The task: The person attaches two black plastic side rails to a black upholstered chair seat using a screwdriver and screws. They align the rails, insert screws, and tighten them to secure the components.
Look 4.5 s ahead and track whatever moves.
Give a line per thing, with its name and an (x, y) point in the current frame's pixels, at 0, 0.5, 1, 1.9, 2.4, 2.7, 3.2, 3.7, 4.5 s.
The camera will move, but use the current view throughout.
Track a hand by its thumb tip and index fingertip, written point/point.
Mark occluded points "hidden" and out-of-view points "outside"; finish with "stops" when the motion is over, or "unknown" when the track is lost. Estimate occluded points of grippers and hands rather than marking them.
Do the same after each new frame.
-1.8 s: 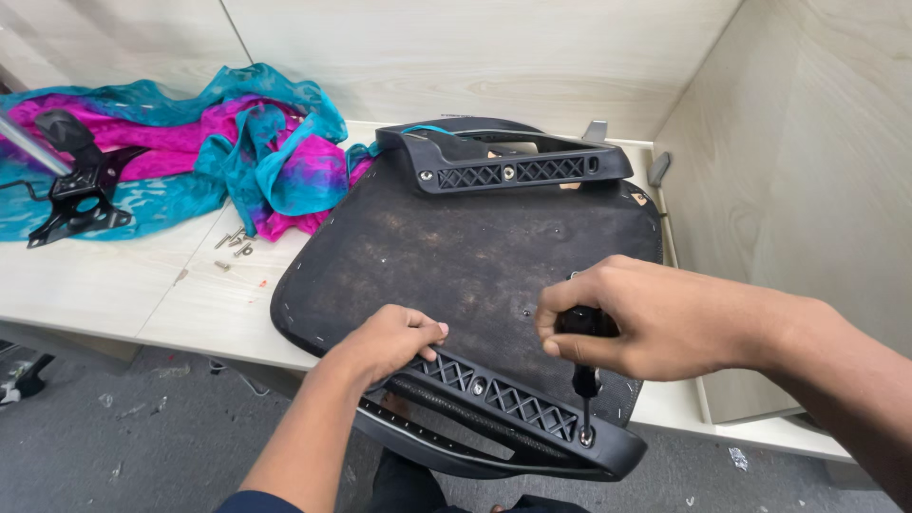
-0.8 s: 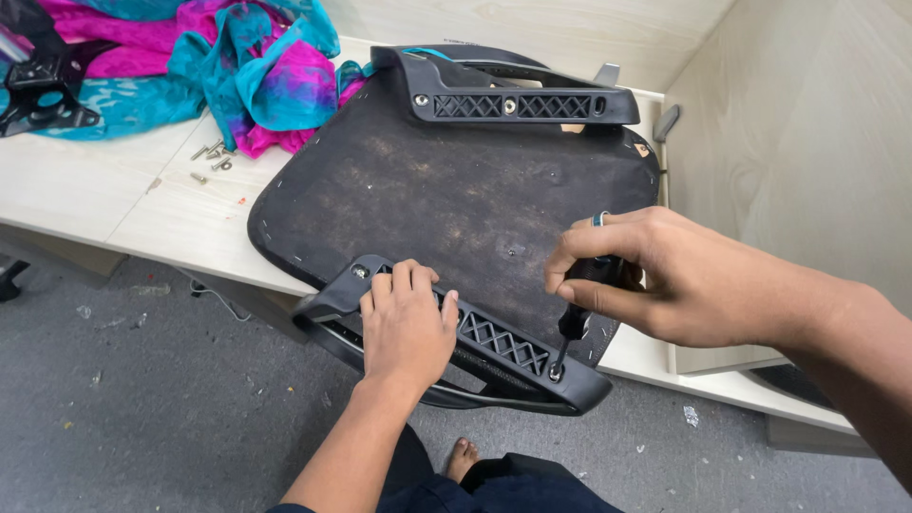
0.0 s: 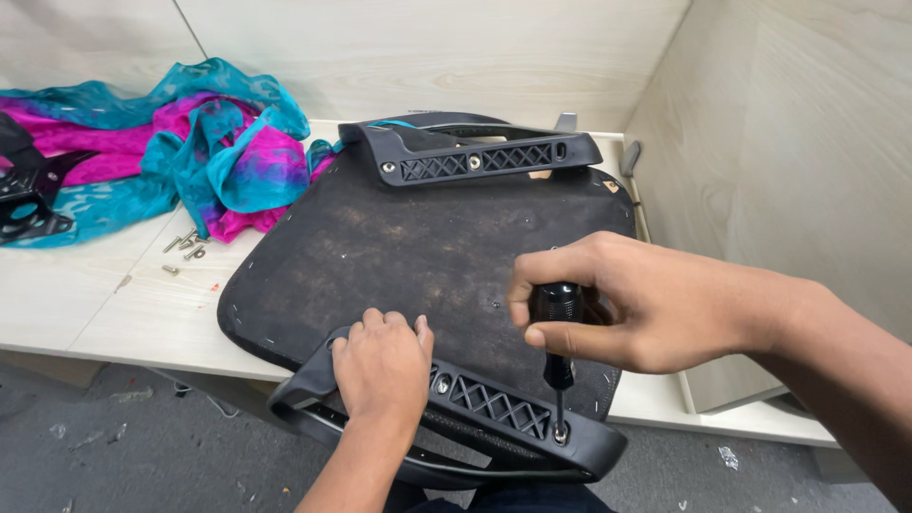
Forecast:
black-handled screwdriver: (559, 353) (560, 348) (564, 340) (574, 328) (554, 357) (558, 366) (563, 368) (560, 351) (512, 352)
black plastic lattice side rail: (450, 388) (449, 377) (448, 370) (451, 373) (444, 373) (440, 374) (441, 372) (443, 367) (449, 366)
left hand: (422, 320)/(395, 338) (420, 314)/(395, 335) (415, 304)/(394, 322) (416, 307)/(395, 330) (411, 311)/(393, 327) (411, 315)/(389, 327) (417, 324)/(392, 327) (424, 332)/(403, 327) (433, 368)/(417, 325)
right hand: (535, 344)/(526, 329) (541, 334)/(502, 305) (563, 324)/(513, 288) (566, 298)/(523, 272) (556, 342)/(509, 305) (554, 356)/(521, 319) (566, 367)/(539, 334) (558, 344)/(550, 315) (493, 344)/(481, 295)

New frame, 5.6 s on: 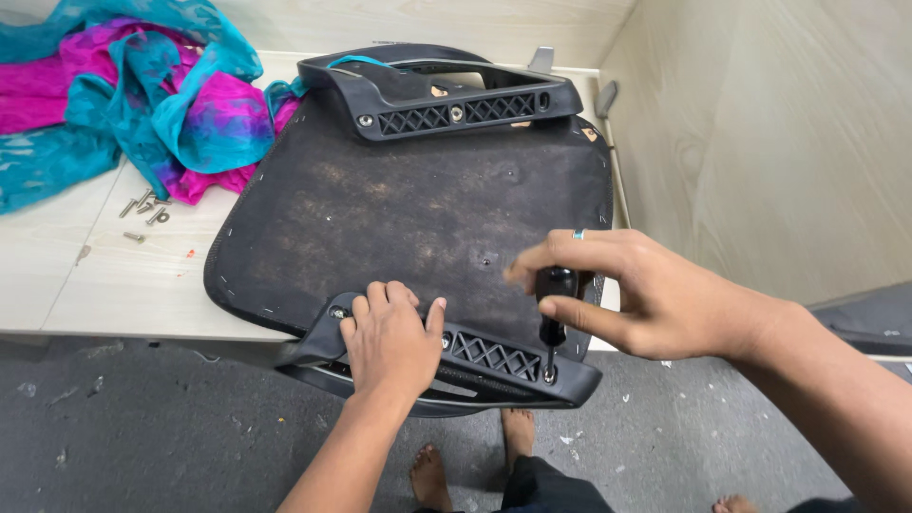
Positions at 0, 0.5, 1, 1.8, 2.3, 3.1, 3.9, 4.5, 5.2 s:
black-handled screwdriver: (553, 319) (587, 303) (606, 297) (640, 332) (636, 303) (644, 319) (615, 339) (613, 333) (611, 327)
black plastic lattice side rail: (452, 343) (469, 335) (455, 336) (462, 325) (439, 306) (449, 307) stops
left hand: (440, 302)/(411, 300) (472, 299)/(433, 278) (441, 318)/(419, 339) (472, 310)/(497, 331) (534, 333)/(499, 336) (538, 333)/(515, 334) (537, 334)/(509, 337) (534, 333)/(495, 341) (541, 333)/(501, 350)
right hand: (544, 311)/(512, 278) (580, 336)/(523, 311) (597, 334)/(540, 311) (630, 366)/(586, 336) (649, 325)/(632, 307) (654, 337)/(646, 311) (641, 331)/(643, 320) (632, 333)/(624, 325) (631, 290)/(631, 282)

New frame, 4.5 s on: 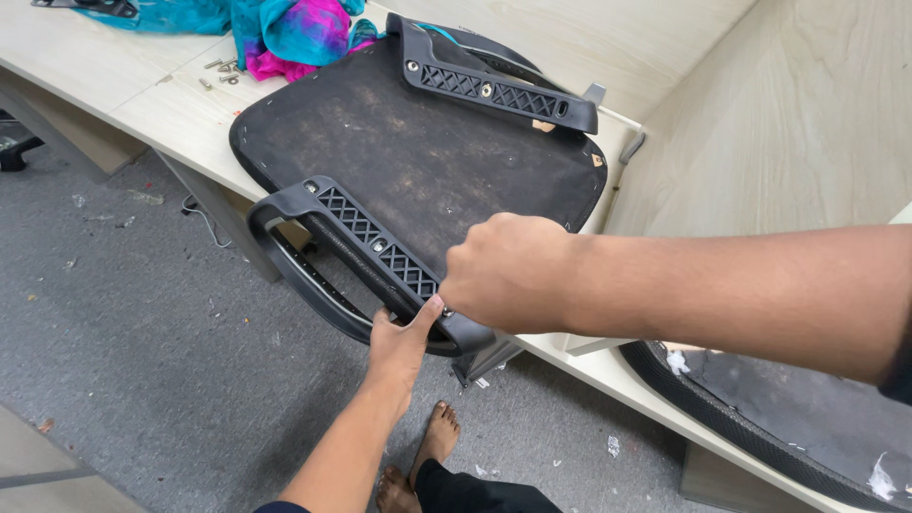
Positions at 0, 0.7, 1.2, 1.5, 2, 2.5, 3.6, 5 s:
left hand: (440, 301)/(414, 305) (449, 307)/(420, 321) (440, 299)/(442, 326) (442, 300)/(450, 322) stops
right hand: (492, 301)/(491, 294) (507, 266)/(510, 259) (484, 304)/(490, 299) (486, 314)/(498, 301) (487, 307)/(491, 299) (506, 301)/(509, 296) (479, 296)/(493, 285) (513, 275)/(515, 274)

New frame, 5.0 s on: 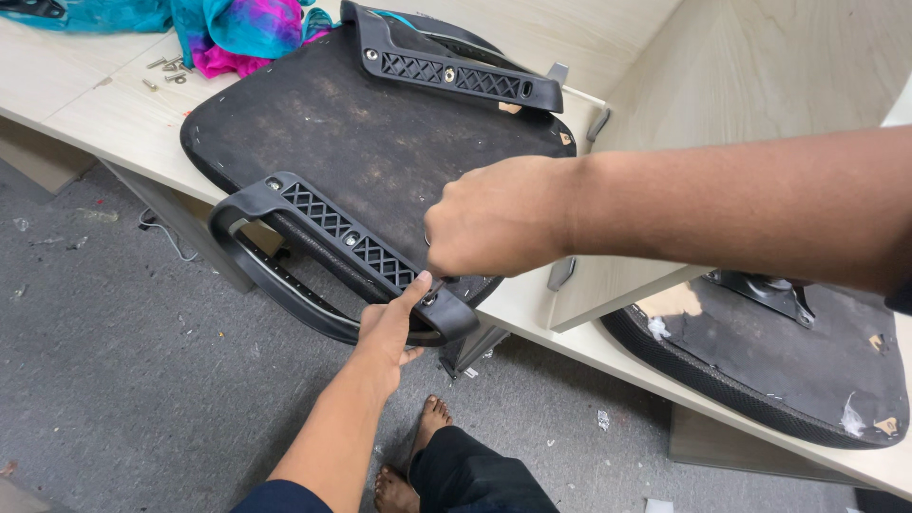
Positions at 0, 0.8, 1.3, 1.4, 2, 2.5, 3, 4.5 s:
black-handled screwdriver: hidden hidden hidden hidden (466, 259) (439, 213) (353, 177) (378, 164)
black upholstered chair seat: (383, 150) (383, 150) (383, 150) (383, 150) (383, 150) (383, 150) (385, 117) (384, 89)
black plastic lattice side rail: (449, 74) (449, 74) (449, 74) (449, 74) (449, 74) (449, 74) (408, 2) outside
left hand: (426, 279)/(427, 304) (421, 281)/(425, 303) (422, 283)/(422, 308) (420, 283)/(422, 306) (419, 281)/(413, 306) (401, 295)/(392, 306) (305, 185)/(311, 212) (268, 218)/(249, 167)
right hand: (487, 250)/(490, 248) (465, 254)/(465, 247) (451, 265)/(450, 262) (450, 268)/(448, 264) (480, 274)/(484, 253) (462, 233)/(470, 216) (335, 228)/(389, 200) (366, 173)/(371, 195)

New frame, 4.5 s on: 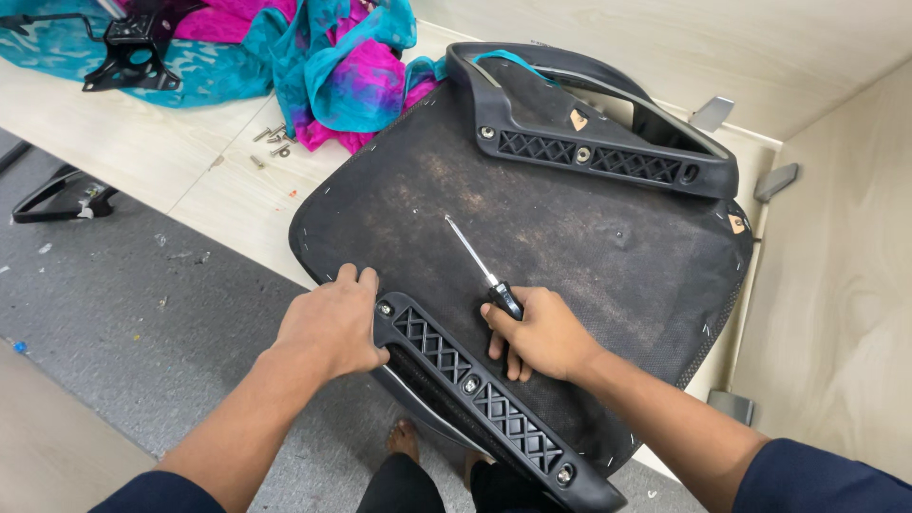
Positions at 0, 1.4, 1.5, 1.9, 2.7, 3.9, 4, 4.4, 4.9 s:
black-handled screwdriver: (500, 294) (598, 415) (602, 416) (625, 350) (636, 168) (699, 251) (691, 277) (681, 275) (677, 239)
black upholstered chair seat: (522, 256) (410, 266) (411, 265) (449, 259) (509, 261) (461, 295) (460, 303) (462, 299) (469, 292)
black plastic lattice side rail: (473, 386) (435, 390) (436, 389) (453, 390) (475, 384) (362, 375) stops
black plastic lattice side rail: (583, 155) (350, 199) (350, 199) (430, 199) (584, 158) (614, 244) (616, 269) (602, 281) (606, 267)
left hand: (381, 360)/(361, 297) (302, 267)/(269, 244) (311, 280)/(286, 271) (411, 350)/(391, 399) (455, 342)/(433, 351) (333, 314)/(358, 334) (332, 316)/(356, 335) (333, 317)/(358, 336) (337, 317)/(350, 344)
right hand: (486, 309)/(491, 331) (560, 402)/(592, 454) (559, 401)/(592, 448) (607, 347)/(627, 364) (630, 185)/(638, 121) (665, 258)/(690, 277) (662, 280)/(685, 304) (648, 287)/(663, 318) (651, 252)/(665, 263)

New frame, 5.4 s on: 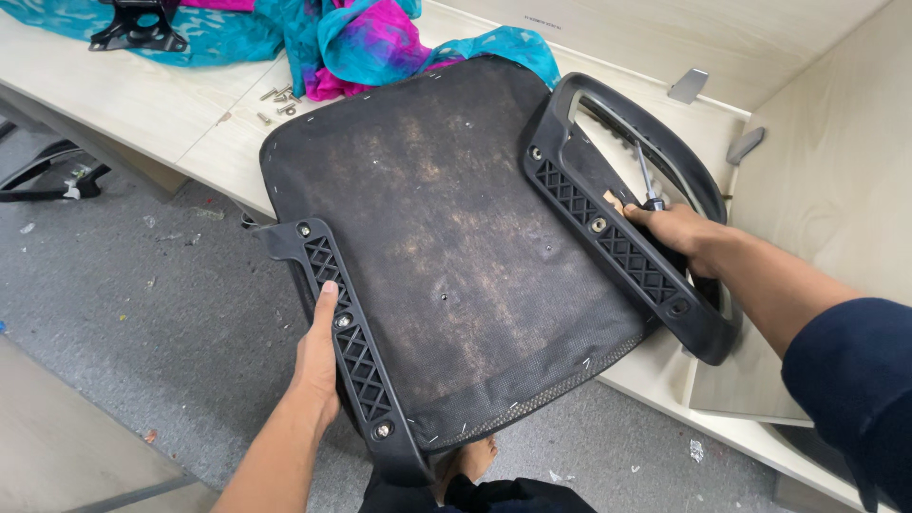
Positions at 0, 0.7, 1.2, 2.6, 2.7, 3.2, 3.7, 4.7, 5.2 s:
black-handled screwdriver: (654, 205) (659, 209) (687, 241) (716, 244) (719, 247) (699, 269) (665, 263) (682, 280) (669, 286)
black upholstered chair seat: (456, 242) (457, 248) (456, 261) (464, 188) (470, 184) (479, 158) (471, 114) (491, 118) (486, 120)
black plastic lattice side rail: (345, 323) (322, 323) (308, 315) (274, 204) (281, 184) (312, 114) (321, 51) (337, 49) (330, 42)
black plastic lattice side rail: (598, 225) (603, 218) (602, 229) (643, 221) (644, 221) (633, 221) (609, 200) (636, 202) (657, 192)
left hand: (330, 287)/(360, 312) (309, 286)/(326, 313) (296, 282)/(302, 318) (281, 165)/(283, 191) (293, 148)/(295, 181) (326, 84)/(319, 115) (327, 17)/(340, 53) (561, 386)/(544, 252) (628, 358)/(581, 239)
right hand: (626, 211)/(629, 236) (630, 213)/(619, 245) (659, 227)/(639, 246) (699, 227)/(684, 239) (704, 231)/(686, 246) (687, 252)/(671, 266) (661, 240)/(645, 251) (672, 248)/(648, 242) (659, 255)/(628, 237)

